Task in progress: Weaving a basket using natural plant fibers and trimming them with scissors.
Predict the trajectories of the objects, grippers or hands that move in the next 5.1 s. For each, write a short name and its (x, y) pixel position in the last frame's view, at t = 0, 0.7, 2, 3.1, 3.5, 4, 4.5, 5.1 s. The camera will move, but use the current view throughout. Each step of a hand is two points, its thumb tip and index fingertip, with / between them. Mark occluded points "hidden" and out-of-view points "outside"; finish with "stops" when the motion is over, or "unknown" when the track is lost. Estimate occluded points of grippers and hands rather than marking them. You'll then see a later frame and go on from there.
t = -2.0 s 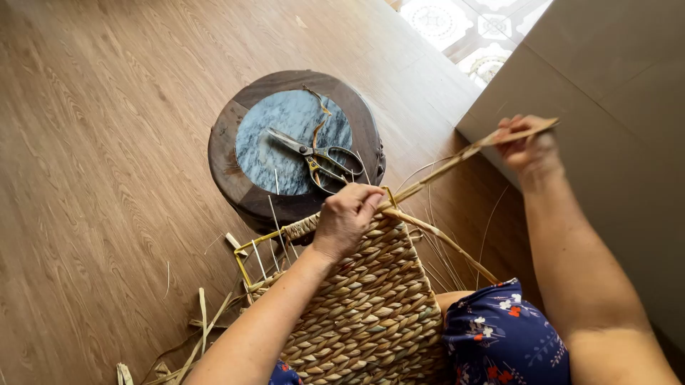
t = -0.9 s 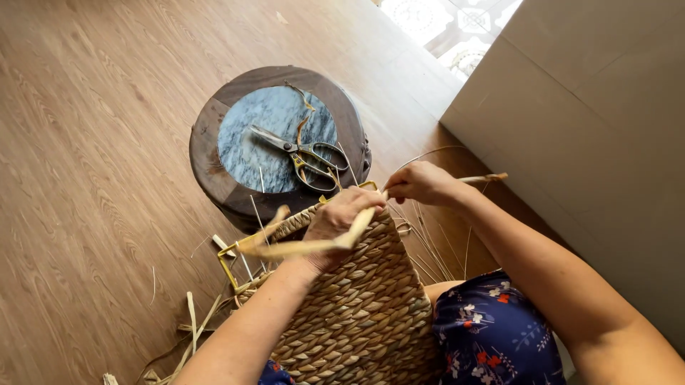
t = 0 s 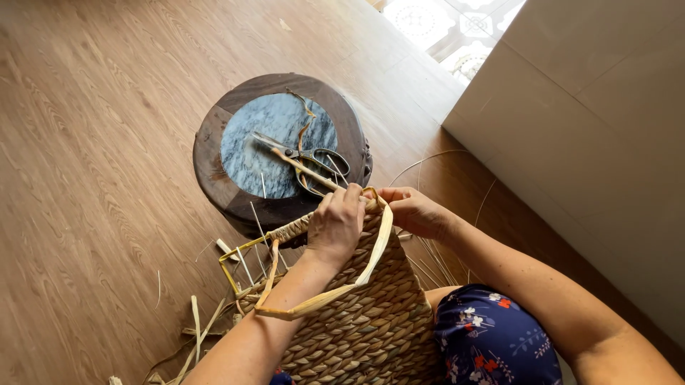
long dried fiber strand with curled tip: (337, 292) (321, 244) (279, 202) (268, 252) (272, 258) (274, 261) (259, 263) (292, 268)
short dried fiber strand: (316, 175) (331, 197) (376, 227) (389, 270) (388, 271) (301, 200) (348, 167) (324, 225)
left hand: (365, 199)/(357, 197) (379, 200)/(375, 210) (394, 257)/(374, 257) (330, 221)/(320, 210) (369, 255)/(375, 222) (324, 211)/(333, 201) (350, 208)/(352, 211) (318, 230)/(306, 230)
right hand: (382, 209)/(361, 200) (374, 208)/(372, 198) (366, 205)/(357, 195) (360, 206)/(359, 199) (361, 199)/(364, 193) (351, 212)/(344, 205) (359, 201)/(357, 195) (345, 209)/(346, 203)

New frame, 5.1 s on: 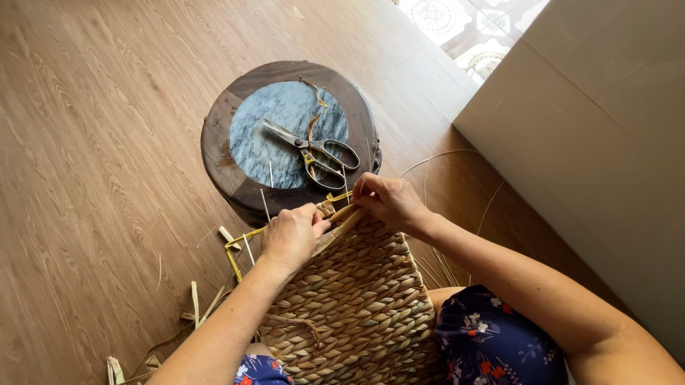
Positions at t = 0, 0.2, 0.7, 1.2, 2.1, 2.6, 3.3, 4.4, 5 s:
long dried fiber strand with curled tip: (300, 257) (304, 252) (292, 216) (298, 154) (295, 232) (255, 241) (298, 256) stops
short dried fiber strand: (334, 216) (331, 214) (325, 228) (320, 242) (318, 210) (313, 187) (337, 207) (340, 206) (333, 208)
left hand: (328, 220)/(315, 220) (346, 234)/(332, 206) (322, 219)/(319, 210) (347, 194)/(355, 184) (337, 230)/(342, 213) (323, 230)/(313, 214) (335, 207)/(331, 204) (335, 211)/(337, 206) (332, 216)/(325, 218)
right hand: (356, 201)/(357, 195) (359, 198)/(361, 192) (351, 214)/(350, 207) (355, 199)/(356, 191) (362, 174)/(360, 172) (341, 203)/(339, 193) (387, 145)/(385, 152) (349, 195)/(344, 205) (339, 199)/(336, 205)

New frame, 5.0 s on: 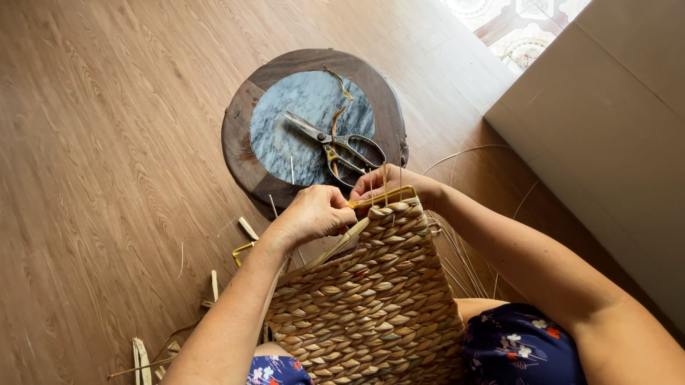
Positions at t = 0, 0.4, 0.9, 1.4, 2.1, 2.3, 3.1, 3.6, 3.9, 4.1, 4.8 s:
woven basket with yellow wire frame: (362, 291) (365, 289) (367, 290) (356, 292) (357, 304) (366, 303) (370, 304) (370, 300) (372, 297) (375, 301) (369, 298)
long dried fiber strand with curled tip: (316, 262) (316, 262) (316, 262) (316, 262) (316, 262) (316, 262) (294, 250) (308, 273) (310, 270) (315, 270) (356, 215)
short dried fiber strand: (353, 210) (356, 210) (350, 211) (344, 213) (349, 219) (362, 204) (372, 219) (365, 218) (363, 216) (364, 218) hidden
left hand: (352, 219)/(344, 220) (354, 216)/(342, 205) (357, 214)/(352, 205) (329, 206)/(327, 210) (351, 231)/(339, 231) (359, 213)/(352, 208) (355, 247)/(355, 216) (372, 232)/(374, 213) (374, 237)/(377, 216) (379, 244)/(378, 217) (365, 216)/(346, 213)
right hand: (359, 200)/(356, 205) (360, 209)/(355, 212) (360, 212)/(353, 214) (390, 172)/(378, 184) (383, 202)/(369, 181) (372, 217)/(369, 214) (390, 228)/(383, 229) (450, 122)/(436, 121) (394, 187)/(377, 182) (404, 211)/(362, 206) (397, 189)/(388, 196)

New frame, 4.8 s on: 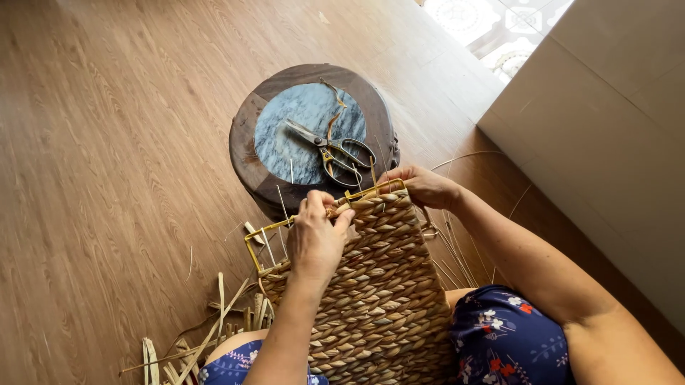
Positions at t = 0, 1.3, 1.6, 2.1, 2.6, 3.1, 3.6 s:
long dried fiber strand with curled tip: (345, 211) (365, 194) (347, 196) (349, 185) (357, 213) (405, 257) (400, 244)
short dried fiber strand: hidden hidden (328, 194) (340, 186) (352, 178) (361, 171) (380, 185)
left hand: (352, 211)/(335, 209) (351, 200)/(348, 190) (351, 203)/(348, 199) (346, 210)/(346, 186) (350, 189)/(354, 188) (359, 185)/(361, 184) (356, 191)/(360, 183)
right hand: (383, 187)/(375, 194) (384, 191)/(376, 197) (406, 140)/(396, 140) (341, 173)/(350, 173) (380, 235)/(391, 232) (370, 189)/(370, 178) (395, 188)/(405, 185)

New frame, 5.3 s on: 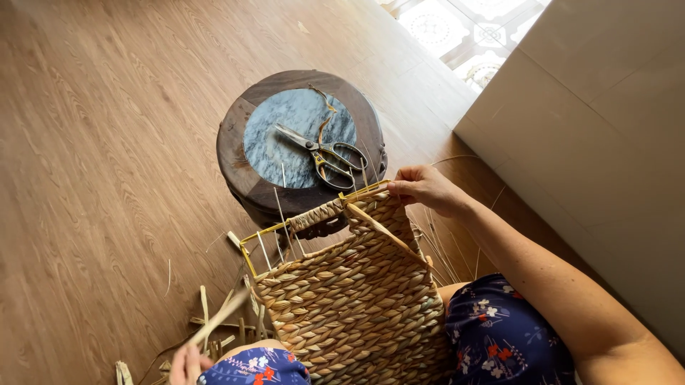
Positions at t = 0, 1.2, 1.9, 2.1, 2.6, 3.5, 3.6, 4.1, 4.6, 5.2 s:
long dried fiber strand with curled tip: (392, 237) (392, 237) (392, 237) (392, 237) (368, 227) (384, 137) (401, 165) (415, 183) (414, 175) (411, 187)
wide pale dried fiber strand: hidden (589, 207) (443, 185) (441, 182) (414, 176) (396, 209) (401, 211) (407, 217) (414, 211) (430, 129)
right hand: (390, 183)/(393, 192) (460, 107)/(448, 108) (360, 188)/(364, 184) (357, 195)/(362, 189) (375, 228)/(382, 226) (363, 188)/(365, 192) (367, 187)/(368, 190) (395, 186)/(409, 189) (378, 207)/(386, 186) (384, 180)/(372, 177)

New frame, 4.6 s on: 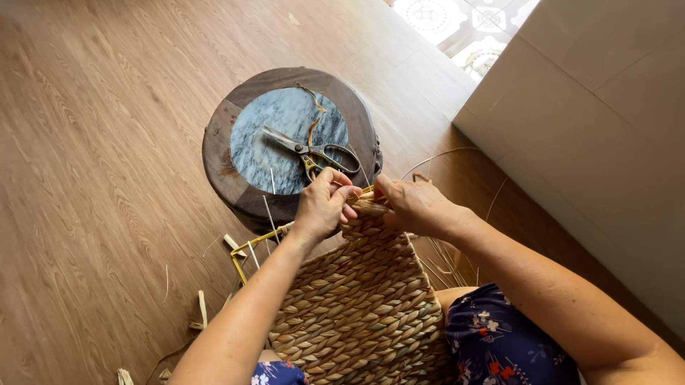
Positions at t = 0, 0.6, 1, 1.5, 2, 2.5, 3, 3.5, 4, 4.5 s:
long dried fiber strand with curled tip: (412, 182) (409, 195) (407, 202) (405, 211) (407, 213) (419, 173) (391, 187) (386, 184) (386, 190) (390, 194)
wide pale dried fiber strand: (412, 219) (428, 134) (457, 153) (439, 152) (460, 188) (430, 195) (431, 203) (433, 214) stops
left hand: (352, 187)/(351, 184) (363, 192)/(363, 189) (366, 186)/(364, 186) (367, 193)/(369, 190) (373, 191)/(365, 179) (377, 195)/(375, 188) (372, 202)/(375, 195) (373, 202)/(372, 196) (379, 210)/(374, 198) (377, 200)/(367, 199)
right hand: (375, 215)/(383, 194) (381, 187)/(368, 184) (384, 196)/(372, 189) (390, 181)/(383, 163) (389, 193)/(402, 186) (415, 183)/(414, 178) (389, 179)/(385, 174) (383, 193)/(384, 179) (384, 190)/(380, 190) (390, 184)/(390, 197)

